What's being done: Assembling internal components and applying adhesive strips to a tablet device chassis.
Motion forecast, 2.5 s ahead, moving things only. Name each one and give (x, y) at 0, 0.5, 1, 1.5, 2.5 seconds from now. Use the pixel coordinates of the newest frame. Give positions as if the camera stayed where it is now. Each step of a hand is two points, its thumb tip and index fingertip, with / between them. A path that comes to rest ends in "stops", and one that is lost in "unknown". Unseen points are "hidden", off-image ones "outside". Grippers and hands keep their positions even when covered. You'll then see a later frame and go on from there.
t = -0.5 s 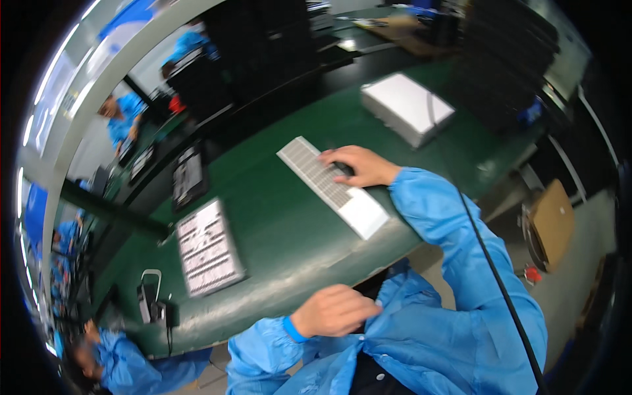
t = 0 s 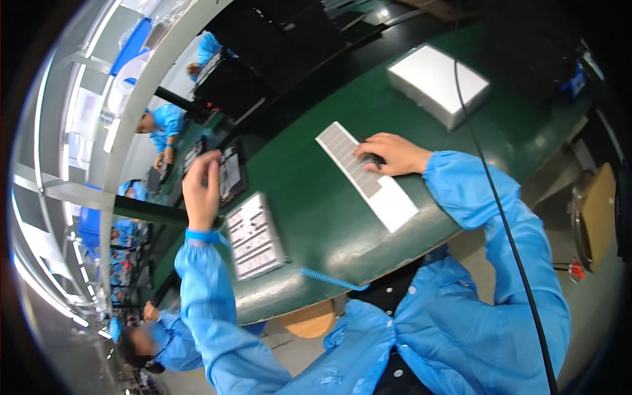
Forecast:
left hand: (213, 162)/(216, 156) (177, 103)/(191, 112) (185, 91)/(199, 92) (210, 114)/(204, 89) (191, 82)/(199, 83)

